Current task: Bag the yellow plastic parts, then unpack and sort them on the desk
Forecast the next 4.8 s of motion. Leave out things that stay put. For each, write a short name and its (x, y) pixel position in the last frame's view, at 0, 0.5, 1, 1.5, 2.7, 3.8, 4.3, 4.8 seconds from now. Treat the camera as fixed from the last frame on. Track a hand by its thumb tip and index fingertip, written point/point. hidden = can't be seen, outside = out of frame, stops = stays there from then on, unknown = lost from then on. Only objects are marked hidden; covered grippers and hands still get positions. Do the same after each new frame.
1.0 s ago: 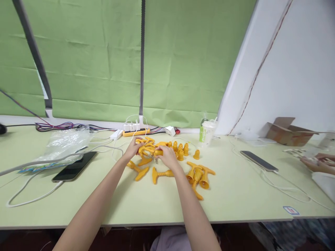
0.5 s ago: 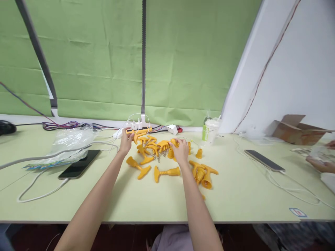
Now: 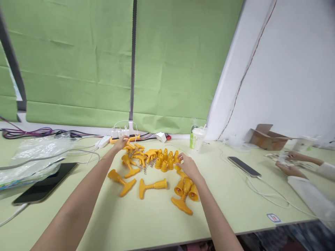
yellow corkscrew T-handle: (129, 147) (137, 150) hidden hidden hidden hidden hidden hidden
yellow bell-shaped sleeve: (181, 160) (169, 167) (170, 167) hidden hidden hidden hidden hidden
yellow corkscrew T-handle: (182, 174) (183, 173) (183, 172) (147, 153) (128, 155) (129, 152) (120, 141) (137, 141)
yellow bell-shaped sleeve: (180, 188) (180, 188) (180, 185) (158, 163) (142, 161) (147, 158) (151, 155) (186, 161)
right hand: (178, 163)/(178, 158) (172, 170)/(168, 160) (181, 172)/(179, 171) (144, 147)/(144, 144) (143, 165)/(141, 156) (146, 161)/(145, 152) (151, 157)/(150, 150) (184, 163)/(185, 159)

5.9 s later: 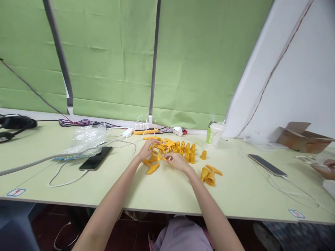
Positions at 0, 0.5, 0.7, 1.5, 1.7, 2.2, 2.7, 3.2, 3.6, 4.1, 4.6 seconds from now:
yellow corkscrew T-handle: (159, 158) (155, 149) (156, 147) (156, 143) (147, 135) (162, 134) (161, 138) hidden hidden hidden hidden
yellow bell-shaped sleeve: (170, 159) (166, 154) (167, 153) (167, 152) (173, 148) (205, 154) (198, 158) (192, 160) hidden hidden hidden
yellow corkscrew T-handle: (202, 187) (202, 187) (202, 187) (202, 187) (202, 187) (202, 187) (202, 187) (202, 187) (187, 175) (160, 145) (151, 143)
yellow bell-shaped sleeve: (205, 173) (205, 173) (205, 173) (205, 173) (205, 173) (205, 173) (205, 173) (202, 175) (190, 159) (170, 144) (164, 148)
left hand: (156, 148)/(159, 145) (156, 144)/(152, 151) (155, 147)/(159, 143) (156, 145)/(155, 147) (145, 135)/(146, 140) (162, 132)/(158, 136) (161, 135)/(160, 137) (151, 142)/(153, 146) (162, 151)/(162, 145) (158, 150)/(164, 149) (151, 140)/(151, 139)
right hand: (166, 161)/(163, 160) (161, 158)/(159, 152) (163, 156)/(161, 149) (163, 156)/(162, 150) (170, 147)/(169, 143) (202, 153)/(199, 154) (197, 156)/(196, 155) (202, 166)/(205, 167) (188, 152)/(189, 156) (174, 142)/(174, 143) (165, 151)/(166, 146)

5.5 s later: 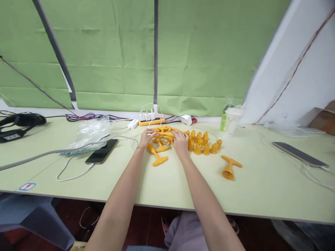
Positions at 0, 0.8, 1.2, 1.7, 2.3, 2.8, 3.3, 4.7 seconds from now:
yellow corkscrew T-handle: (154, 133) (152, 106) (165, 124) hidden hidden hidden hidden hidden
yellow bell-shaped sleeve: (170, 135) (178, 136) (198, 130) (222, 135) (220, 145) (213, 148) (213, 148) hidden
yellow corkscrew T-handle: (162, 149) (162, 149) (162, 149) (162, 149) (162, 149) (162, 149) (162, 150) (159, 131)
yellow bell-shaped sleeve: (157, 139) (157, 139) (157, 139) (157, 139) (152, 143) (151, 146) (152, 146) (178, 140)
left hand: (159, 135)/(158, 133) (149, 101)/(152, 105) (169, 122)/(166, 122) (156, 135)/(156, 133) (157, 146)/(155, 145) (153, 150)/(154, 148) (153, 147)/(155, 149) (161, 133)/(163, 128)
right hand: (176, 138)/(171, 132) (177, 137)/(179, 131) (195, 131)/(200, 127) (220, 138)/(224, 133) (221, 148)/(222, 144) (222, 147)/(220, 144) (223, 145)/(218, 142) (175, 137)/(172, 139)

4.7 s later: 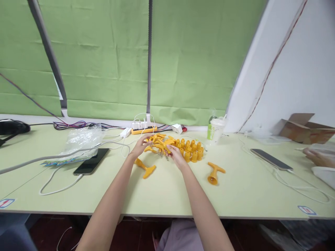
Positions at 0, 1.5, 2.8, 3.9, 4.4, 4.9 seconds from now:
yellow corkscrew T-handle: (151, 140) (156, 127) hidden hidden hidden hidden
yellow bell-shaped sleeve: (168, 149) (201, 144) (200, 154) (200, 154) hidden hidden
yellow corkscrew T-handle: (216, 168) (216, 168) (216, 168) (213, 173) (161, 146) (152, 144)
yellow bell-shaped sleeve: (213, 178) (213, 178) (213, 178) (225, 191) (168, 161) (164, 149)
left hand: (152, 142)/(154, 137) (157, 123)/(154, 127) (146, 142)/(150, 142) (150, 146)/(154, 149) (164, 147)/(166, 144) (153, 138)/(155, 138)
right hand: (166, 145)/(163, 147) (198, 144)/(199, 140) (210, 162)/(209, 156) (211, 176)/(212, 173) (161, 146)/(160, 142) (163, 151)/(162, 145)

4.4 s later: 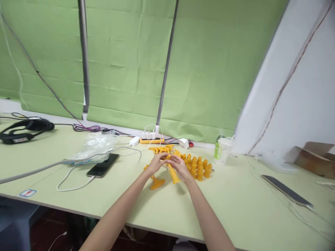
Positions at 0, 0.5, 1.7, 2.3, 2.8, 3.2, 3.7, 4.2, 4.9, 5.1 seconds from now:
yellow corkscrew T-handle: (168, 159) (159, 155) (158, 156) (157, 156) (158, 148) (163, 150) hidden hidden hidden hidden
yellow bell-shaped sleeve: (174, 176) (171, 163) (170, 167) (172, 165) (211, 178) (211, 177) (207, 176) stops
yellow corkscrew T-handle: (157, 183) (157, 183) (157, 183) (157, 183) (157, 183) (157, 183) (157, 183) (157, 170) (169, 160) (168, 161)
yellow bell-shaped sleeve: (147, 169) (147, 169) (147, 169) (147, 169) (147, 169) (147, 169) (147, 169) (150, 166) (180, 157) (182, 157)
left hand: (171, 161)/(172, 157) (161, 150)/(162, 150) (159, 152)/(157, 159) (158, 156)/(158, 151) (159, 145)/(159, 147) (166, 146)/(163, 145) (156, 151)/(159, 150) (148, 162)/(152, 161) (167, 158)/(168, 157) (166, 162)/(169, 155)
right hand: (168, 159)/(167, 155) (169, 164)/(169, 158) (166, 171)/(166, 165) (168, 165)/(169, 161) (209, 179)/(207, 175) (210, 180)/(210, 179) (211, 181)/(213, 181) (157, 172)/(155, 170) (172, 157)/(171, 157) (172, 157)/(171, 157)

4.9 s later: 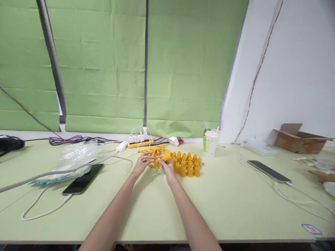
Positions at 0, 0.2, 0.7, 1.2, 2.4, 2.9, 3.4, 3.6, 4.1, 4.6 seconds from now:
yellow corkscrew T-handle: (156, 161) (155, 162) (153, 160) (145, 157) (147, 157) (132, 148) (157, 147) (160, 148) (152, 148) hidden
yellow bell-shaped sleeve: (166, 156) (168, 156) (166, 160) (161, 160) (163, 162) (166, 169) (216, 175) (210, 171) (203, 169) (203, 168)
left hand: (156, 159)/(157, 158) (154, 164)/(158, 156) (154, 160)/(155, 164) (143, 153)/(148, 152) (146, 161)/(148, 155) (133, 147)/(135, 150) (162, 143)/(160, 147) (163, 145)/(162, 147) (155, 146)/(157, 148) (142, 161)/(144, 164)
right hand: (160, 158)/(160, 158) (160, 157)/(160, 158) (163, 158)/(161, 158) (157, 163)/(159, 159) (159, 165)/(161, 161) (163, 172)/(166, 169) (213, 173)/(212, 171) (210, 167)/(210, 166) (203, 170)/(204, 165) (201, 171)/(202, 166)

